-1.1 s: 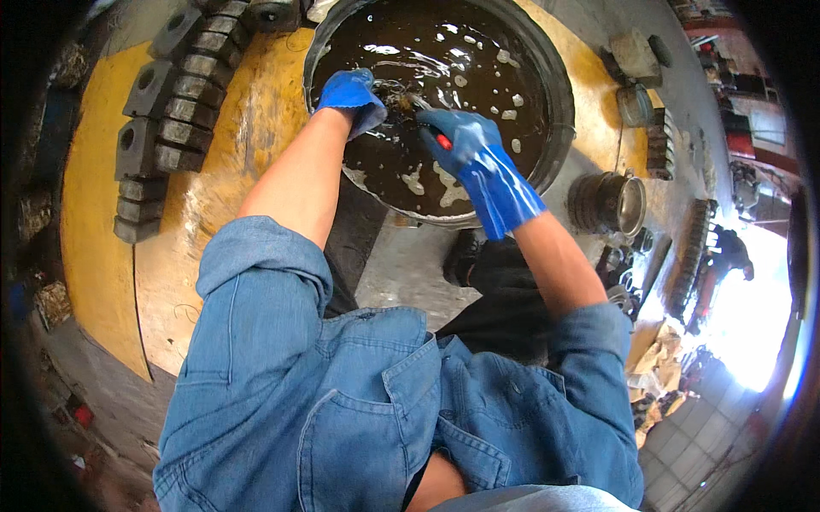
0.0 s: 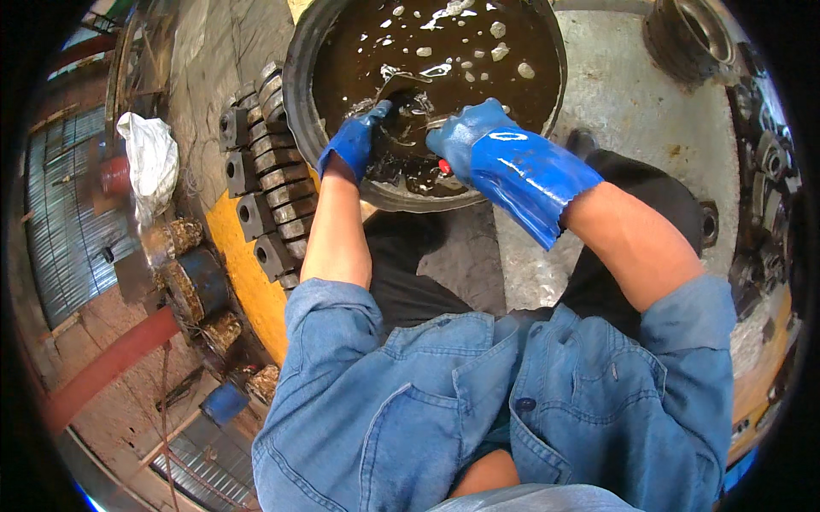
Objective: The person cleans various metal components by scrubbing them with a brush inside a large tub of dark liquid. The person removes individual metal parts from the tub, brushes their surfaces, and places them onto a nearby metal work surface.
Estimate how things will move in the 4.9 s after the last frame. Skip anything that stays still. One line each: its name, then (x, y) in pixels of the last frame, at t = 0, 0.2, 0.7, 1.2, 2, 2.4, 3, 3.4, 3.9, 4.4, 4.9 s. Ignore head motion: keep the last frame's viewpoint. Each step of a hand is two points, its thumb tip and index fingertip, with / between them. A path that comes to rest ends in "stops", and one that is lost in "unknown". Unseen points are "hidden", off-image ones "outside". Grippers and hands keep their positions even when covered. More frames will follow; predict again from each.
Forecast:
red-handled wire brush: (439, 138) (447, 143) (445, 116) (457, 108) (431, 120) (432, 125) (454, 96) (427, 119) (458, 93) (455, 92) (453, 98)
dark round metal housing: (406, 109) (420, 104) stops
left hand: (385, 107)/(394, 109) (406, 108)/(406, 110) (422, 115)/(410, 112) (396, 101)/(404, 105) (382, 97)/(404, 102) (381, 101)/(404, 99) (381, 98)/(404, 102) (385, 99)/(405, 103) (391, 100)/(407, 103) (393, 103)/(406, 104) (383, 99)/(400, 102)
right hand: (469, 164)/(449, 147) (466, 167)/(450, 154) (456, 137)/(441, 122) (443, 97)/(448, 99) (435, 135)/(423, 126) (441, 136)/(424, 122) (447, 83)/(439, 86) (428, 131)/(420, 120) (437, 105)/(439, 106) (451, 101)/(456, 95) (444, 103)/(448, 98)

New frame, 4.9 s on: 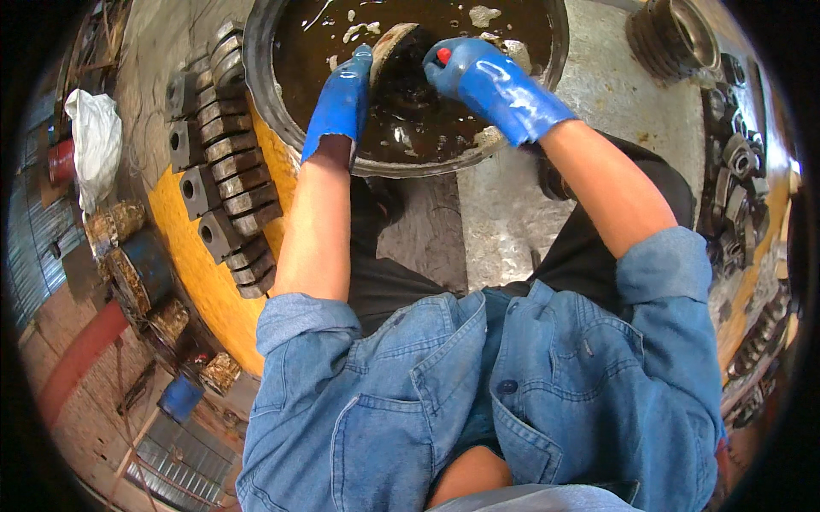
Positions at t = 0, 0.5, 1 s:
red-handled wire brush: (441, 59) (446, 38) (389, 106)
left hand: (363, 53)/(378, 59) (341, 53)/(371, 58) (331, 56)/(356, 57)
right hand: (431, 62)/(434, 58) (422, 35)/(422, 28) (412, 132)/(386, 117)

